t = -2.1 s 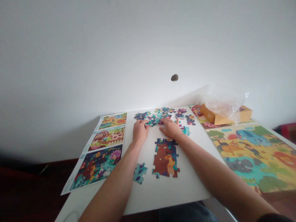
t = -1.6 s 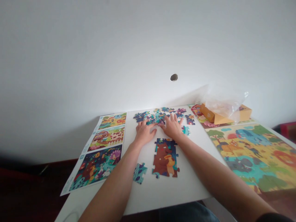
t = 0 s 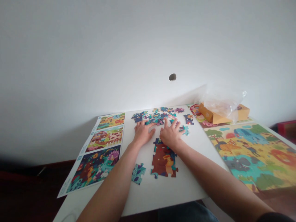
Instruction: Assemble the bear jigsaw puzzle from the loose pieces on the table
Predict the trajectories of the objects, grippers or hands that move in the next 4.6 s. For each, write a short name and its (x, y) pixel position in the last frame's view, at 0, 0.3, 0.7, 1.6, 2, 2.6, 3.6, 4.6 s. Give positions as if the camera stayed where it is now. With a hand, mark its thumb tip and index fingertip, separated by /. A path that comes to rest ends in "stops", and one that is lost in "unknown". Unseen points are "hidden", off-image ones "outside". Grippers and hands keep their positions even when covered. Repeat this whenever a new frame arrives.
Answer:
left hand: (154, 129)/(155, 123) (154, 129)/(155, 123) (154, 129)/(155, 123) (148, 127)/(153, 122) (141, 129)/(147, 125) (142, 129)/(148, 126) (156, 138)/(161, 138) (147, 128)/(148, 122)
right hand: (163, 129)/(167, 119) (163, 126)/(167, 118) (160, 127)/(164, 118) (159, 128)/(160, 119) (159, 128)/(161, 120) (155, 151)/(155, 135) (144, 172)/(139, 166) (153, 138)/(152, 128)

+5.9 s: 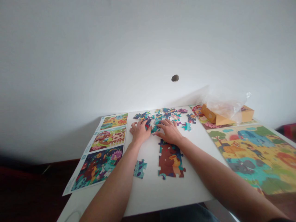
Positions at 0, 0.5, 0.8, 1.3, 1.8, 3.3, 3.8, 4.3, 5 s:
blue leaf-pattern puzzle piece: hidden hidden hidden hidden hidden (155, 122) (158, 124) (160, 124) (166, 125)
left hand: (150, 127)/(148, 121) (153, 128)/(150, 121) (152, 127)/(146, 118) (152, 127)/(143, 116) (145, 126)/(143, 121) (155, 126)/(153, 121) (157, 126)/(157, 120) (157, 125)/(152, 124) (159, 143)/(165, 139)
right hand: (155, 133)/(157, 126) (155, 133)/(156, 127) (156, 134)/(157, 126) (156, 134)/(157, 126) (154, 137)/(153, 131) (160, 137)/(159, 119) (162, 123)/(161, 125) (165, 125)/(167, 129) (171, 123)/(172, 127)

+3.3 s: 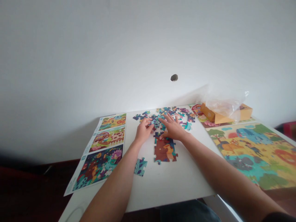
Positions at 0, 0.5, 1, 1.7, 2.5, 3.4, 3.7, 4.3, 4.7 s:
blue leaf-pattern puzzle piece: (155, 121) (158, 124) (159, 123) (165, 124) (166, 124) (163, 126) (163, 126) (169, 120) (159, 131)
left hand: (154, 125)/(153, 120) (156, 125)/(157, 120) (156, 124)/(152, 124) (158, 141)/(164, 138) (161, 145)/(165, 137) (162, 132)/(161, 121) (162, 132)/(161, 121) (158, 141)/(163, 135) (158, 140)/(160, 135)
right hand: (159, 136)/(159, 119) (162, 122)/(161, 124) (164, 124)/(166, 128) (170, 121)/(172, 126) (171, 122)/(172, 126) (168, 124)/(170, 128) (169, 124)/(170, 128) (174, 117)/(174, 118) (163, 129)/(162, 128)

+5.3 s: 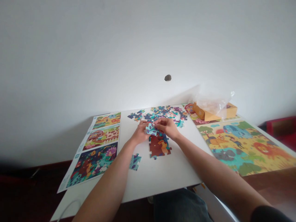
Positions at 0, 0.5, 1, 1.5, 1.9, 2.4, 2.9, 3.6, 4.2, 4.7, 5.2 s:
blue leaf-pattern puzzle piece: (151, 129) (149, 133) (155, 129) (158, 131) (158, 156) (157, 162) stops
left hand: (152, 131)/(152, 133) (153, 134)/(152, 135) (152, 131)/(153, 125) (154, 134)/(154, 129) (154, 131)/(156, 130) (157, 141)/(160, 138) stops
right hand: (155, 126)/(155, 125) (154, 129)/(151, 129) (159, 123)/(157, 122) (161, 137)/(159, 126) (162, 162)/(158, 149) (164, 168)/(158, 156) (164, 170)/(159, 158) (160, 193)/(156, 166) (145, 208)/(153, 168) stops

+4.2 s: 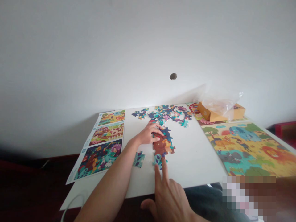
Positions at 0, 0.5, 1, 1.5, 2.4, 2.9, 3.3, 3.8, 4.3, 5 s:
teal leaf-pattern puzzle piece: (139, 160) (139, 160) (139, 160) (139, 160) (139, 160) (139, 160) (139, 160) (139, 160) (139, 160) (142, 142)
left hand: (159, 139)/(163, 137) (158, 138)/(163, 136) (159, 138)/(163, 136) (161, 143)/(163, 137) (162, 147)/(164, 137) (162, 146)/(164, 137) (162, 147)/(164, 137) (162, 147)/(164, 137) (158, 129)/(161, 129) (145, 116)/(146, 117)
right hand: (147, 204)/(156, 166) (147, 205)/(155, 166) (146, 204)/(155, 166) (146, 204)/(155, 166) (147, 201)/(155, 163) (147, 201)/(155, 163) (149, 200)/(154, 163) (150, 191)/(155, 169) (159, 167)/(159, 151) (144, 149)/(143, 137)

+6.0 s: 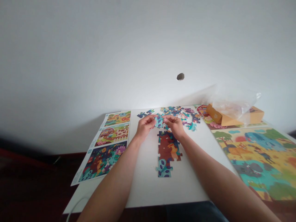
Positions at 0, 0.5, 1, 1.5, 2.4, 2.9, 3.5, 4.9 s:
assembled bear puzzle section: (169, 149) (169, 149) (169, 149) (169, 149) (169, 149) (168, 148) (165, 140) (165, 140)
teal leaf-pattern puzzle piece: (160, 121) (160, 122) (161, 123) (167, 124) (164, 124) (168, 118) (163, 120) (159, 122)
blue leaf-pattern puzzle piece: (164, 169) (164, 169) (164, 169) (164, 169) (164, 169) (164, 168) (161, 156) (161, 156)
left hand: (157, 121)/(157, 117) (157, 123)/(157, 118) (158, 123)/(158, 118) (163, 135)/(165, 133) (160, 128)/(160, 127) (164, 137)/(165, 131) (157, 120)/(159, 116) (156, 122)/(156, 119)
right hand: (164, 119)/(163, 119) (164, 120)/(162, 120) (164, 121)/(163, 120) (172, 123)/(169, 122) (169, 121)/(168, 121) (172, 117)/(171, 115) (168, 119)/(167, 117) (160, 128)/(159, 116)

